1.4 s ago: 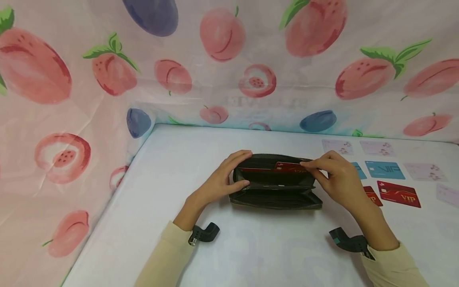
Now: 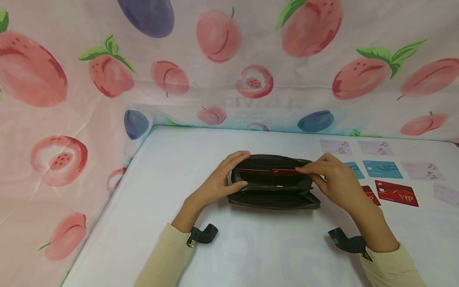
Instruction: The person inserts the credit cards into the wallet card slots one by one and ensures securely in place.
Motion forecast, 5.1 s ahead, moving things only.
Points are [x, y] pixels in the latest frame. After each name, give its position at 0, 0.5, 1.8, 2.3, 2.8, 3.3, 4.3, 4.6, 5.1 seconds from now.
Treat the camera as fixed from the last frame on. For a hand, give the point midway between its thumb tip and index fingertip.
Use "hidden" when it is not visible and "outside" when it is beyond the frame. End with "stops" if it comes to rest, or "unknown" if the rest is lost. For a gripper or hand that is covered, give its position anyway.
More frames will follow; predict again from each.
red VIP card: [369, 195] [369, 195] [369, 195] [369, 195] [369, 195] [369, 195] [358, 198] stops
right hand: [303, 172] [304, 173] [303, 175] [302, 175] [306, 176] [335, 177] [361, 193] stops

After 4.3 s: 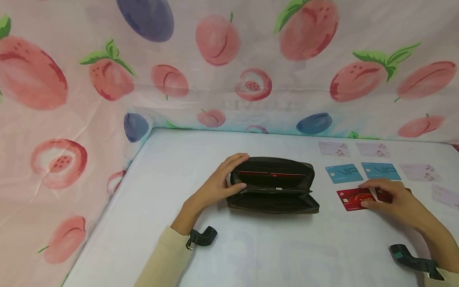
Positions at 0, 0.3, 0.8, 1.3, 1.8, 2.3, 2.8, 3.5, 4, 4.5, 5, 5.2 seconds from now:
red VIP card: [356, 199] [357, 198] [358, 198] [362, 196] [364, 197] [363, 199] [363, 199] [362, 188] [350, 173] [330, 165] [308, 155] [301, 158]
right hand: [360, 194] [360, 196] [360, 196] [361, 195] [367, 192] [373, 193] [377, 192] [382, 183] [374, 168] [353, 159] [330, 151] [321, 154]

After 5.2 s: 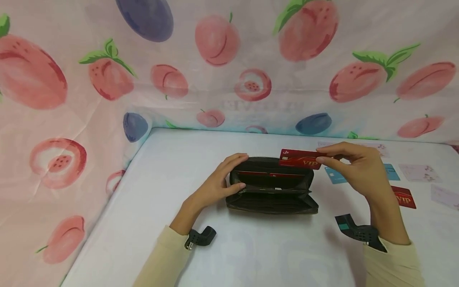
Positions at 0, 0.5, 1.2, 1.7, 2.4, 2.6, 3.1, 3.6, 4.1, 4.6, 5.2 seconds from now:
red VIP card: [301, 159] [291, 162] [287, 165] [284, 167] [276, 166] [274, 166] [269, 167] [267, 167] [261, 168] [258, 167] [255, 168]
right hand: [320, 155] [308, 159] [302, 162] [298, 163] [289, 162] [287, 160] [283, 160] [280, 161] [275, 163] [272, 163] [270, 163]

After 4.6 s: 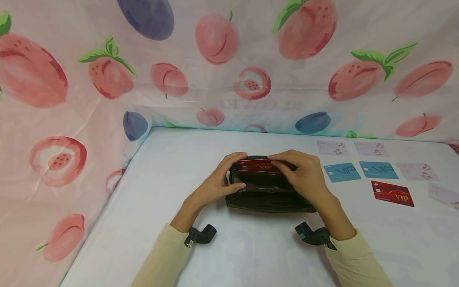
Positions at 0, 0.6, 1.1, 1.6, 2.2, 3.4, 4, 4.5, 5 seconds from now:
right hand: [272, 161] [270, 161] [269, 161] [267, 161] [266, 162] [267, 165] [266, 166] [266, 168] [264, 171]

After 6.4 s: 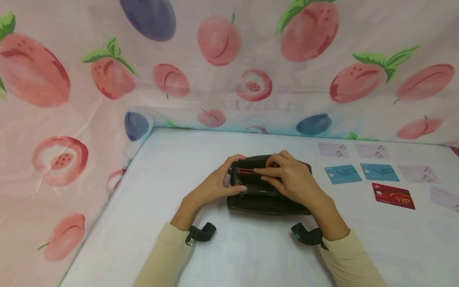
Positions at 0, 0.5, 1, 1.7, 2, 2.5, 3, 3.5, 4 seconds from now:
right hand: [260, 176] [272, 171] [341, 164] [398, 186] [403, 191] stops

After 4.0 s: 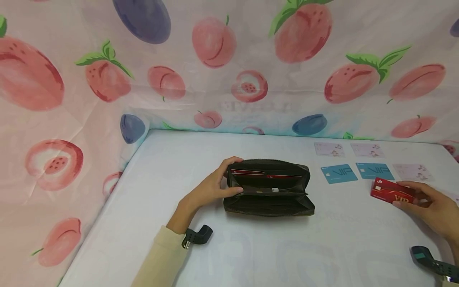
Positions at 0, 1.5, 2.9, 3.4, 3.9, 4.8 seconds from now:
red VIP card: [392, 192] [381, 181] [336, 168] [320, 168] [307, 167] [292, 170]
right hand: [396, 191] [396, 175] [353, 163] [336, 164] [324, 168] [308, 170]

